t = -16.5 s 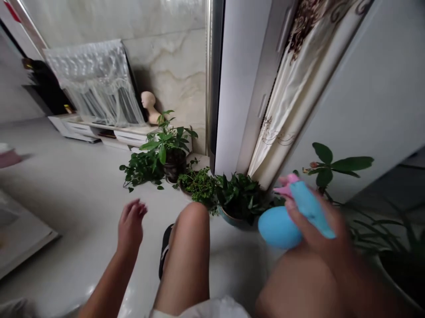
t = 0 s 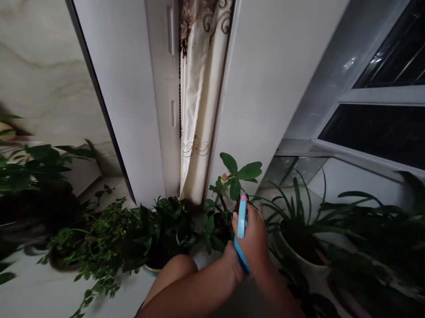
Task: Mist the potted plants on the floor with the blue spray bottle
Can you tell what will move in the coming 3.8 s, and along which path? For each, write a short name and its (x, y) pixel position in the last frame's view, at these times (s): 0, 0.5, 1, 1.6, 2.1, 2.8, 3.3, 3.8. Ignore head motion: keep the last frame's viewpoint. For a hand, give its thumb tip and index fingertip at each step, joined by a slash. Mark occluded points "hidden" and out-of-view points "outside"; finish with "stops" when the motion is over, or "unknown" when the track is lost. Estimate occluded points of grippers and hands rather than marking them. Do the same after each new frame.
blue spray bottle with pink nozzle: (242, 242) (236, 241) (236, 234) (234, 234) (237, 228) (240, 224) (242, 222) (244, 224)
right hand: (235, 212)/(239, 204) (235, 210)/(237, 204) (237, 205)/(240, 199) (235, 208)/(236, 200) (230, 201)/(241, 189) (235, 195)/(242, 187) (238, 193)/(245, 186) (238, 196)/(246, 189)

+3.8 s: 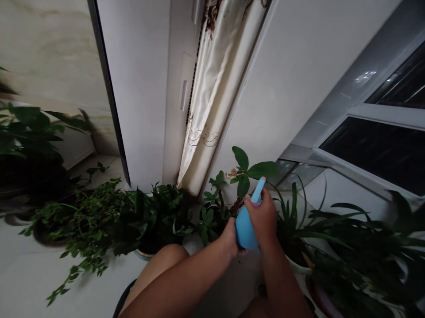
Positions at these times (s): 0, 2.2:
blue spray bottle with pink nozzle: (248, 223) (233, 294)
right hand: (247, 195)/(254, 188) (242, 257)/(250, 242)

